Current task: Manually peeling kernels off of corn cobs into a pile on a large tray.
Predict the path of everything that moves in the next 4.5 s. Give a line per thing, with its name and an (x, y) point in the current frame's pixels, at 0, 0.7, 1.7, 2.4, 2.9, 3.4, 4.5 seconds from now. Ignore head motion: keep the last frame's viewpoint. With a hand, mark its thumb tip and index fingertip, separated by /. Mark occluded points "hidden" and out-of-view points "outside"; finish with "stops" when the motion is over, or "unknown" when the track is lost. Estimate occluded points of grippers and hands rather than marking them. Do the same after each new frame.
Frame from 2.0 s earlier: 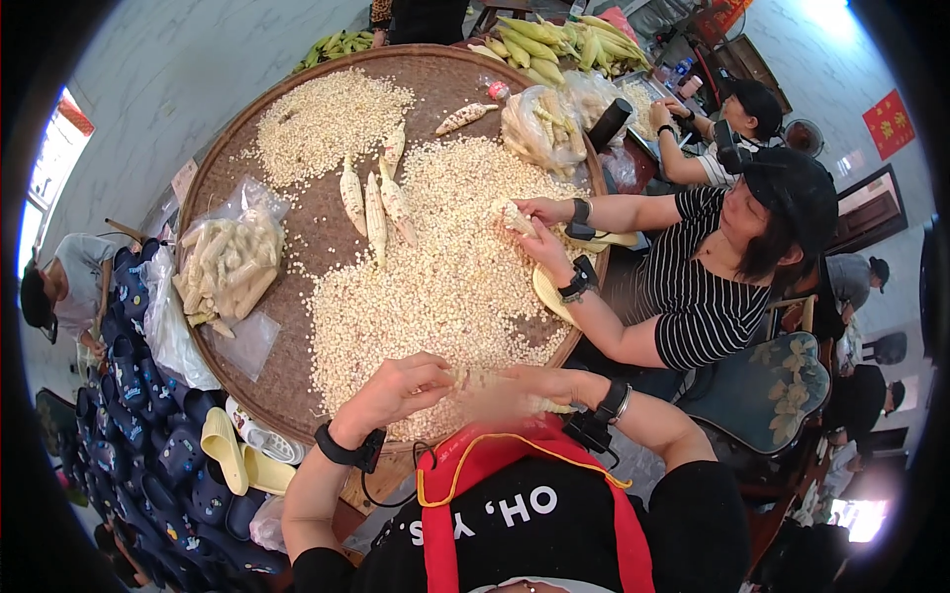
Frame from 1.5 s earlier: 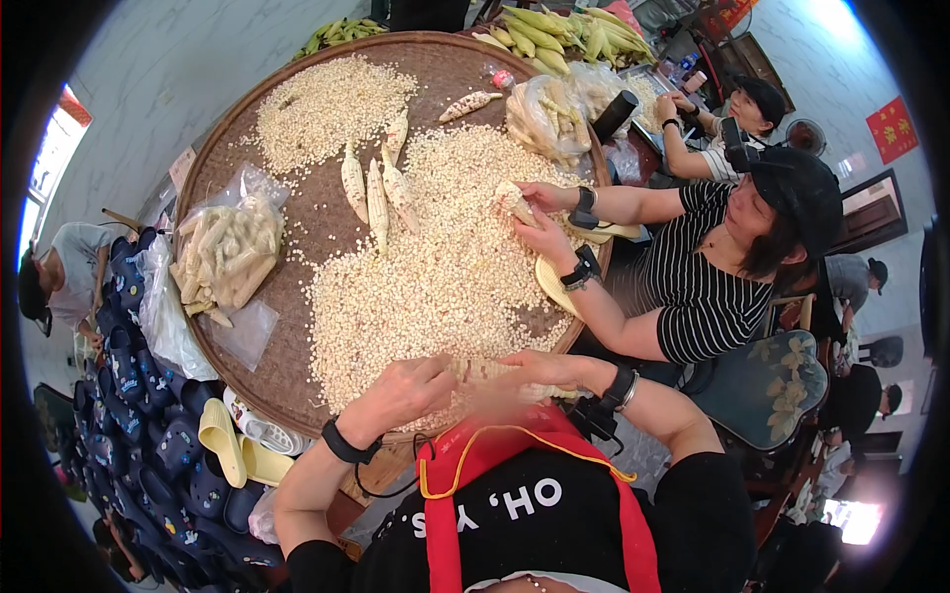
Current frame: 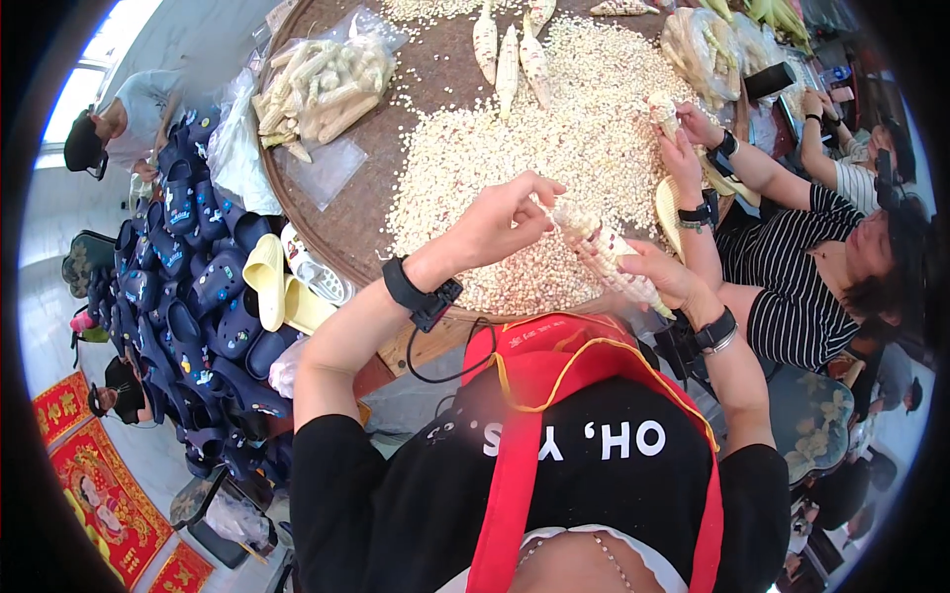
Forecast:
white corn cob with purple speckles: (600, 249) (607, 244) (614, 201) (611, 212) stops
left hand: (549, 234)/(560, 217) (571, 219)/(587, 204) (581, 200)/(584, 158) (584, 187)/(583, 165) (582, 192)/(582, 167) (580, 188)/(586, 177) (583, 180)/(584, 168)
right hand: (618, 257)/(596, 256) (608, 255)/(594, 240) (614, 240)/(639, 195) (598, 250)/(625, 202) (600, 251)/(625, 203) (598, 253)/(623, 204) (599, 258)/(612, 208)

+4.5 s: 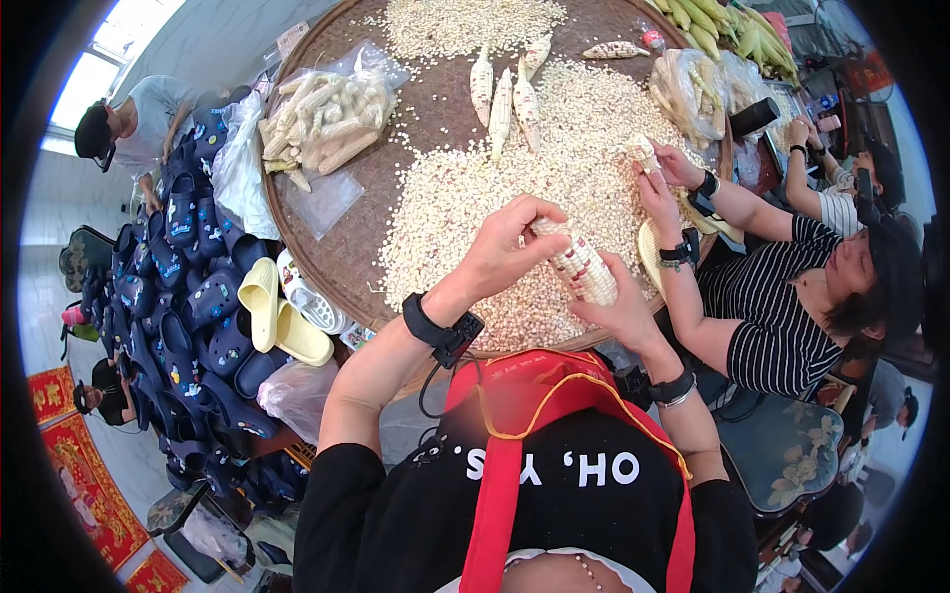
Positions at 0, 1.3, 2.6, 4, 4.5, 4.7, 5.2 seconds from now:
white corn cob with purple speckles: (579, 264) (563, 262) (559, 260) (562, 268) (566, 256) stops
left hand: (555, 232)/(557, 221) (523, 243)/(531, 239) (524, 244)/(537, 236) (537, 236)/(544, 227) (532, 240)/(550, 228) (531, 242)/(540, 232) (540, 244)/(536, 234)
right hand: (571, 305)/(586, 257) (555, 312)/(561, 263) (556, 295)/(567, 253) (553, 306)/(566, 254) (556, 297)/(573, 244) stops

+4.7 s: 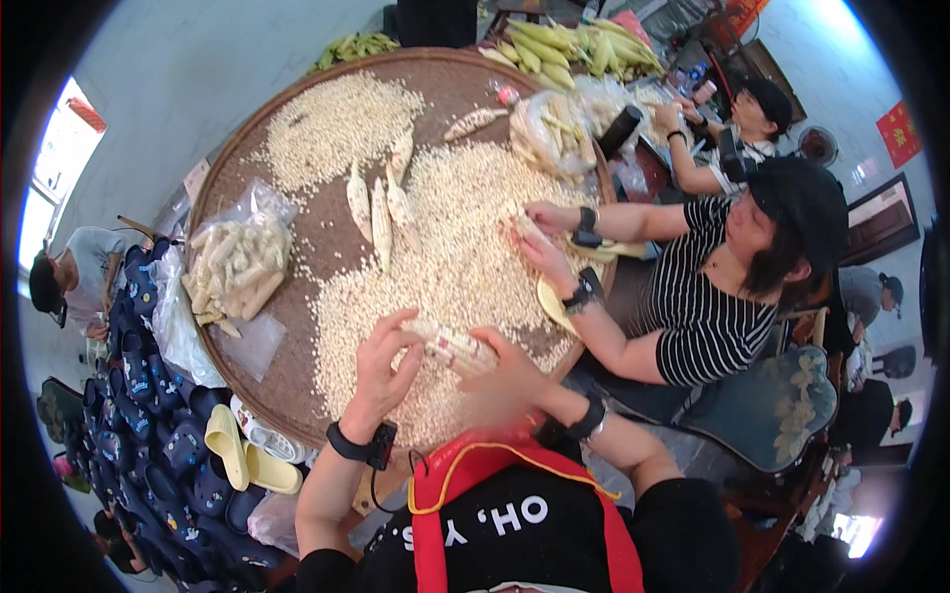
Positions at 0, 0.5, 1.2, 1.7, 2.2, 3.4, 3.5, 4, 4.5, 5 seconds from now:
white corn cob with purple speckles: (451, 347) (459, 342) (452, 350) (462, 340) (465, 344) (463, 336) (464, 334) (468, 317) (471, 339) (466, 338)
left hand: (417, 342)/(420, 332) (427, 340)/(419, 334) (417, 328)/(419, 325) (425, 316)/(436, 309) (438, 328)/(438, 312) (433, 315)/(433, 295) (432, 318)/(436, 300) (428, 317)/(423, 297) (442, 325)/(441, 306) (428, 315)/(431, 305)
right hand: (459, 385)/(464, 332) (462, 380)/(468, 327) (459, 384)/(460, 332) (475, 378)/(468, 333) (475, 380)/(467, 334) (472, 371)/(475, 325) (472, 371)/(472, 330) (473, 354)/(490, 309) (479, 367)/(489, 319) (474, 372)/(484, 325)

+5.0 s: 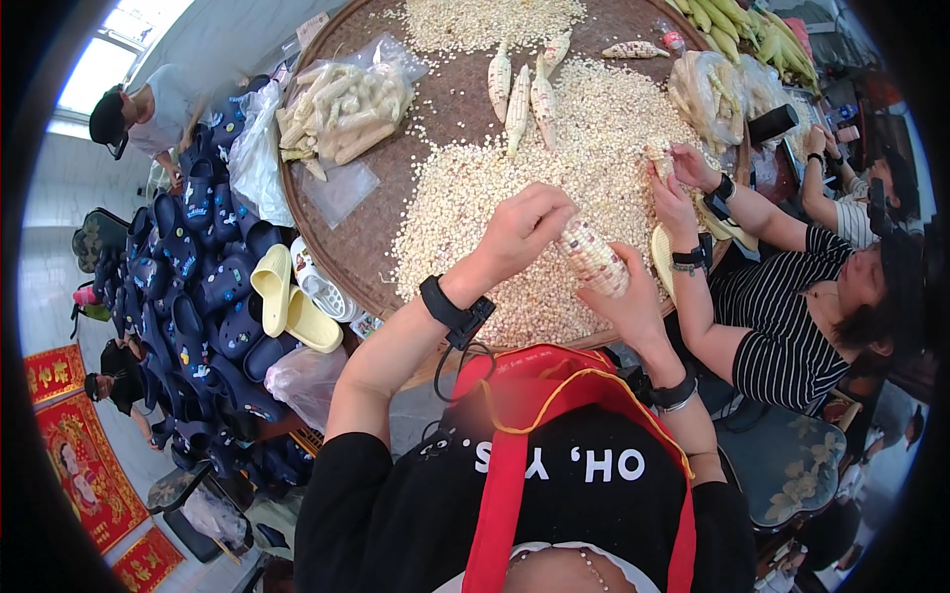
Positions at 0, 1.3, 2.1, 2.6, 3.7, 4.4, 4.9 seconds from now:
left hand: (565, 213)/(572, 205) (560, 214)/(569, 199) (569, 240)/(580, 219) (553, 216)/(569, 196) (553, 232)/(567, 229) (583, 231)/(578, 200) (571, 246)/(571, 228)
right hand: (582, 292)/(608, 249) (587, 289)/(614, 240) (576, 305)/(590, 257) (578, 303)/(589, 260) (576, 310)/(580, 257) (583, 290)/(608, 247) (581, 301)/(598, 255)

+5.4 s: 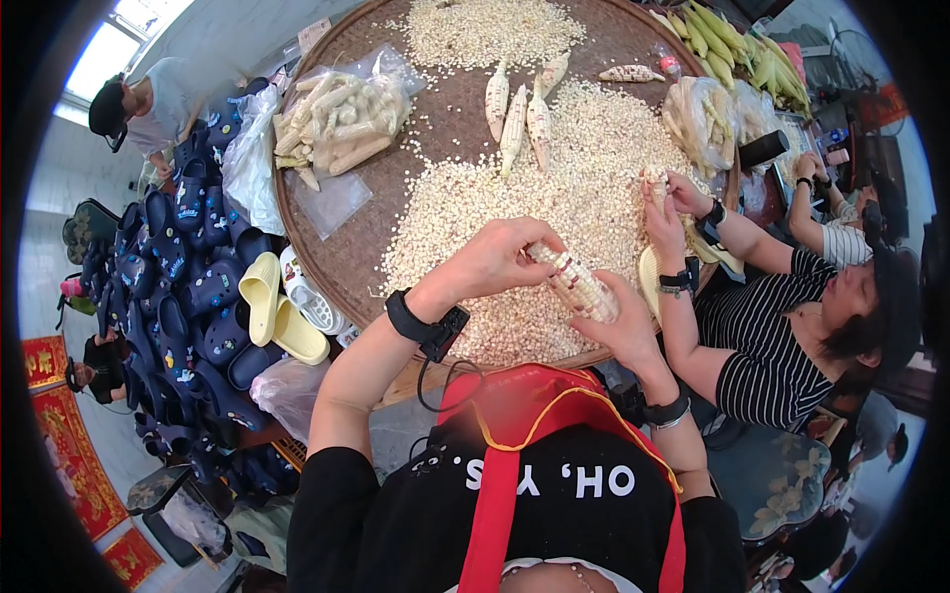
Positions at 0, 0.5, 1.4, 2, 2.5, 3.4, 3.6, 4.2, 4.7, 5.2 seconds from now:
white corn cob with purple speckles: (576, 283) (576, 284) (571, 290) (573, 275) (575, 279) (570, 290) (569, 291) (569, 291) (572, 277) (556, 291)
left hand: (547, 271)/(560, 251) (547, 266)/(559, 246) (552, 266)/(546, 255) (540, 252)/(546, 241) (546, 269)/(555, 249) (534, 276)/(539, 268) (537, 280)/(541, 269) (527, 280)/(533, 276) (540, 266)/(546, 249) (515, 275)/(526, 263)

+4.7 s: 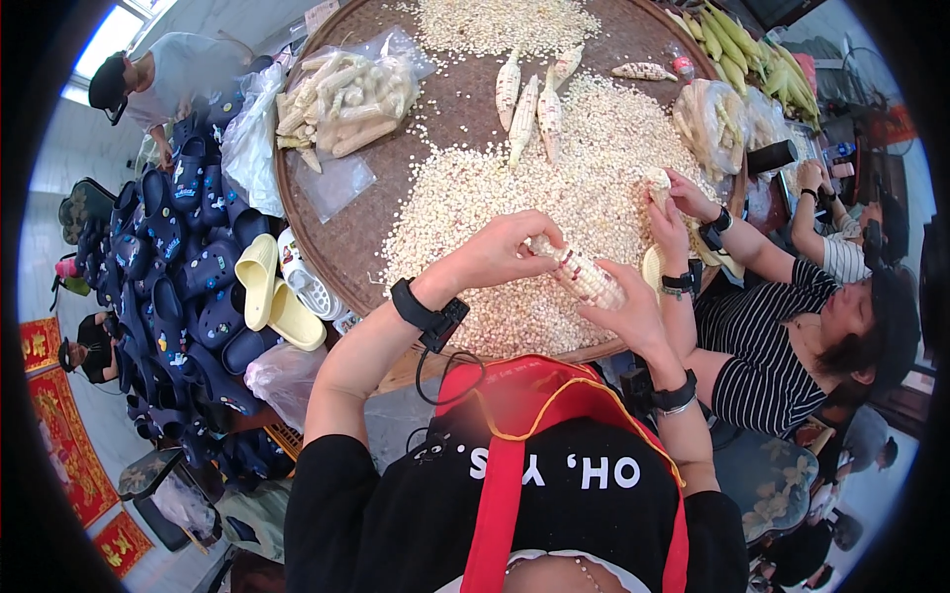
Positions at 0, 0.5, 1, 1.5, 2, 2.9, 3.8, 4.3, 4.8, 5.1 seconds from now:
white corn cob with purple speckles: (580, 274) (563, 287) (567, 297) (555, 295) (582, 270) (525, 294) (531, 300) (566, 302) (579, 302) (577, 298)
left hand: (549, 262)/(556, 245) (523, 270)/(534, 258) (530, 289)/(537, 282) (500, 302)/(508, 297) (548, 224)/(558, 226) (517, 262)/(509, 255) (507, 255)/(507, 254) (532, 245)/(554, 246) (561, 282)/(565, 269) (555, 268)/(563, 262)
right hand: (584, 309)/(600, 264) (570, 318)/(585, 272) (573, 329)/(580, 281) (564, 340)/(570, 291) (581, 315)/(604, 261) unknown

